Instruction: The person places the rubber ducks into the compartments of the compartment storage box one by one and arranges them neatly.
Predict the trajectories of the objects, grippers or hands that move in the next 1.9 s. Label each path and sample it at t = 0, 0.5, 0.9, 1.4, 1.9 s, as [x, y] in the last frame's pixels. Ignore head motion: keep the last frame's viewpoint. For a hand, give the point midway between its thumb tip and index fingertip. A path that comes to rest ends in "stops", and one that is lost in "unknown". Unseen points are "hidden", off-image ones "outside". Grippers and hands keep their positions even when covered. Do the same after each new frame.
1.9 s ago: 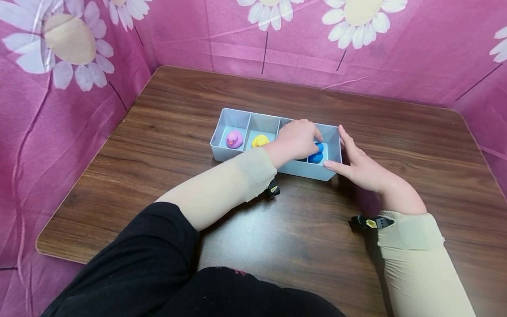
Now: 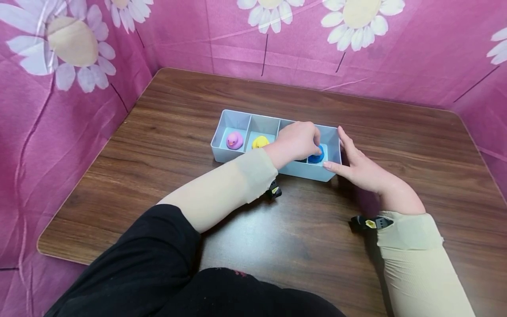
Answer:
left hand: [327, 151] [326, 150] [326, 149] [312, 118] [212, 90]

